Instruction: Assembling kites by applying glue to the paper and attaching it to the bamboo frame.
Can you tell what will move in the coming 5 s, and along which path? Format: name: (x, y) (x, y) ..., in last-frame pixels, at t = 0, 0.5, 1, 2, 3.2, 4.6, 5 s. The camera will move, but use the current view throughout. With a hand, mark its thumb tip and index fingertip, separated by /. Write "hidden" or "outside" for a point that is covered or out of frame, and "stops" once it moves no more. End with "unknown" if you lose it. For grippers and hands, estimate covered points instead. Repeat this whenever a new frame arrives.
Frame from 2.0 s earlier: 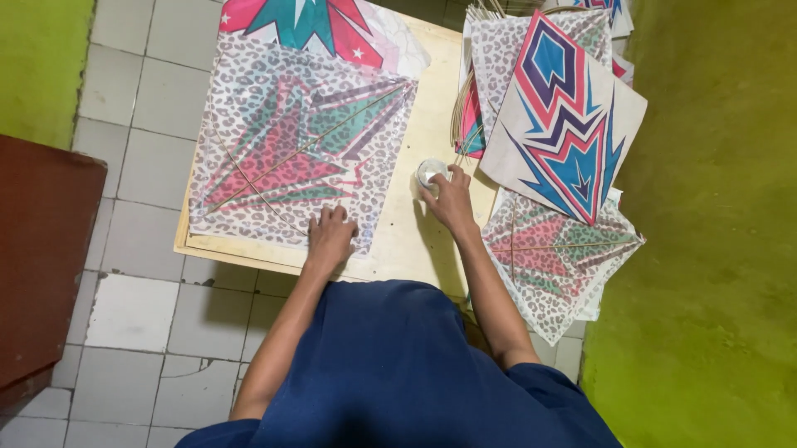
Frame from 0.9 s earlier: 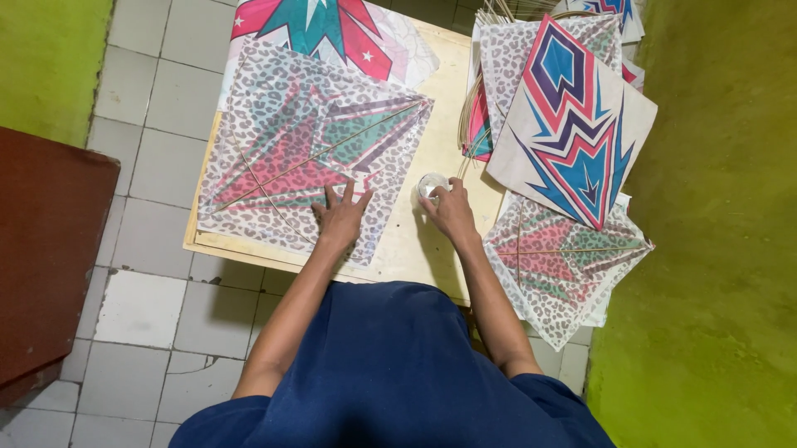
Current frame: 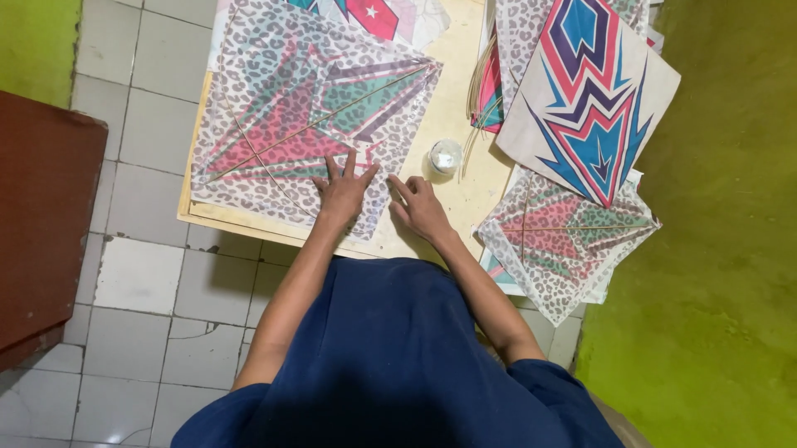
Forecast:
left hand: (352, 197)/(377, 167) (355, 198)/(378, 168) (354, 198)/(378, 168) (354, 210)/(379, 171) stops
right hand: (394, 203)/(389, 176) (384, 209)/(385, 187) (383, 206)/(387, 183) (401, 208)/(386, 186) (393, 209)/(388, 191) (441, 169)/(452, 167) (442, 172)/(453, 166)

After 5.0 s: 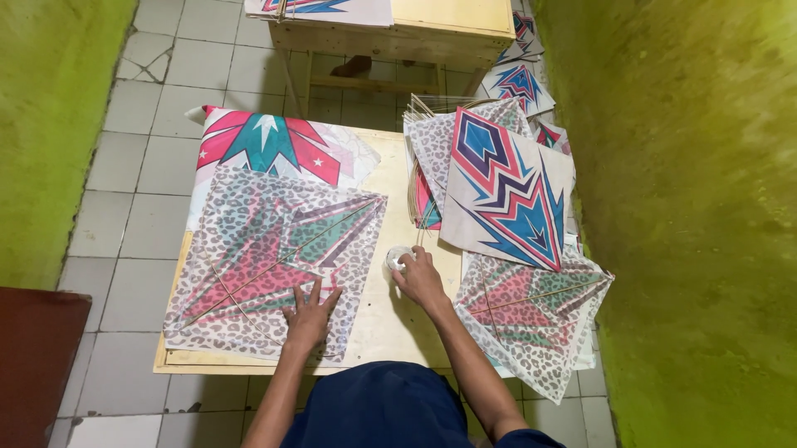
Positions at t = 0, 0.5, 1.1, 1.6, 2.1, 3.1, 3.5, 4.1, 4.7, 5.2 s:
left hand: (325, 328)/(338, 292) (325, 330)/(338, 292) (332, 304)/(329, 276) (333, 301)/(333, 271) (335, 299)/(334, 270) (335, 300)/(334, 271) (335, 300)/(334, 271) (331, 309)/(334, 279) (331, 301)/(335, 270) (329, 301)/(333, 271)
right hand: (392, 272)/(402, 265) (395, 273)/(404, 267) (383, 292)/(385, 278) (349, 308)/(350, 289) (349, 310)/(346, 296) (349, 307)/(347, 291) (349, 320)/(344, 307) (388, 266)/(397, 263) (389, 268)/(400, 268) (350, 308)/(348, 288)

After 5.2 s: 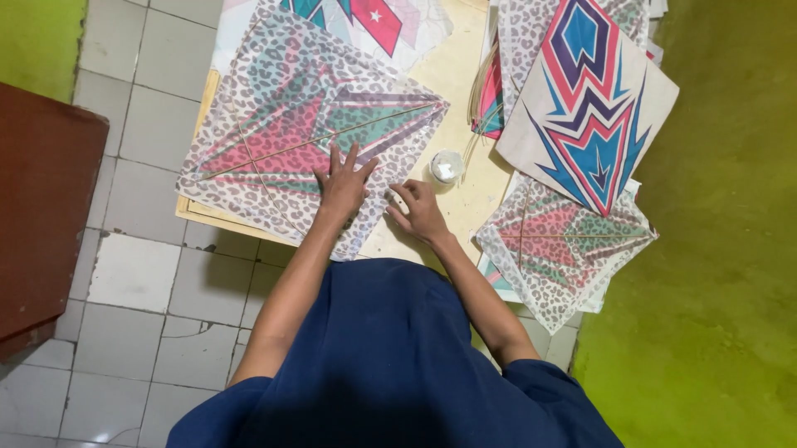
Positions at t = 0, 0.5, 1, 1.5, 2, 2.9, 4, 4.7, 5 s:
right hand: (387, 206)/(390, 185) (384, 208)/(384, 190) (382, 211)/(384, 193) (382, 211)/(382, 197) (383, 208)/(383, 193) (412, 179)/(415, 167) (441, 177)/(450, 179) (447, 181)/(463, 165) (432, 191)/(434, 189)

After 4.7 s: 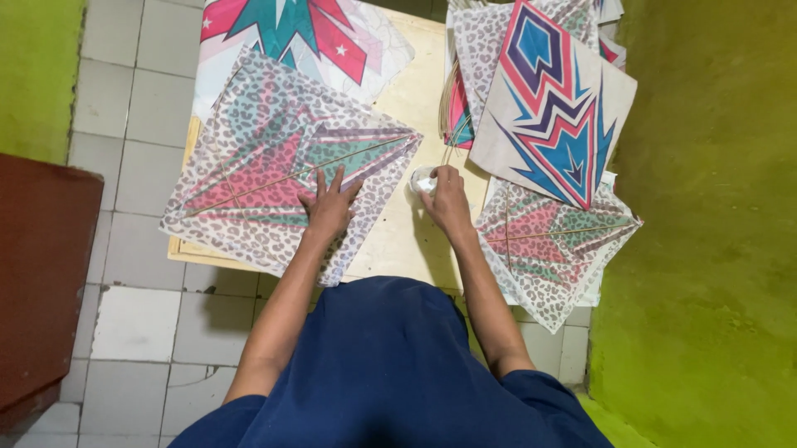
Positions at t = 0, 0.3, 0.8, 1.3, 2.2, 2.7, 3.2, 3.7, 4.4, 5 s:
right hand: (421, 194)/(434, 177) (409, 205)/(410, 202) (379, 223)/(381, 209) (376, 223)/(383, 204) (375, 221)/(384, 201) (371, 224)/(372, 207) (369, 230)/(366, 210) (369, 225)/(369, 216) stops

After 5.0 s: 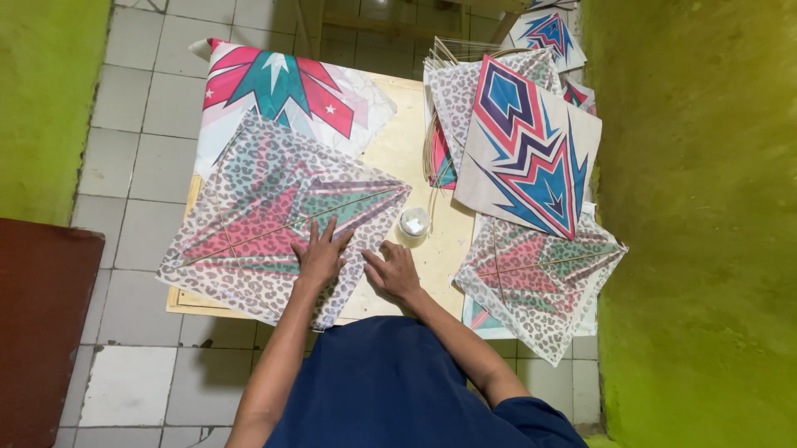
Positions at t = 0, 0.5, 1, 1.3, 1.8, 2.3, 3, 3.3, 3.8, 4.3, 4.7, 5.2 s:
right hand: (366, 264)/(363, 250) (364, 265)/(362, 254) (362, 267)/(361, 256) (367, 262)/(362, 249) (404, 232)/(414, 227) (408, 231)/(416, 232) (416, 230)/(416, 217) (418, 230)/(421, 225) (417, 230)/(423, 226) (415, 231)/(423, 227) (418, 233)/(418, 210) (417, 226)/(426, 215)

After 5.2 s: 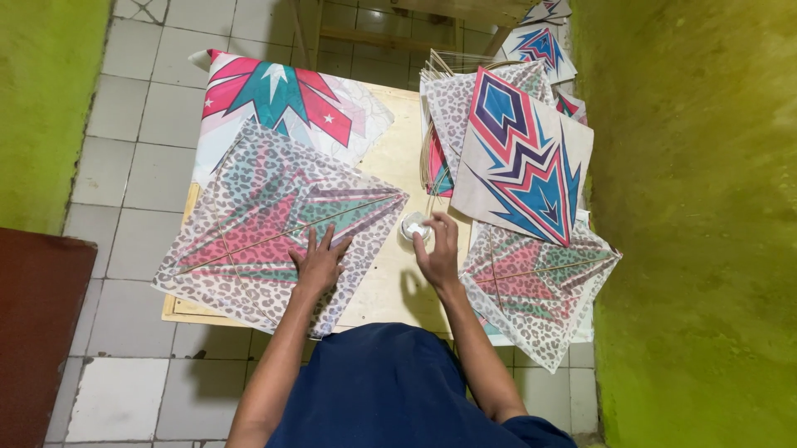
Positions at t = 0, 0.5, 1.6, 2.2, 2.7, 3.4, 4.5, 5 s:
right hand: (415, 232)/(424, 222) (367, 262)/(372, 239) (370, 261)/(367, 247) (365, 263)/(365, 252) (366, 262)/(366, 251) (368, 260)/(369, 244) (405, 233)/(413, 220) (406, 240)/(416, 233)

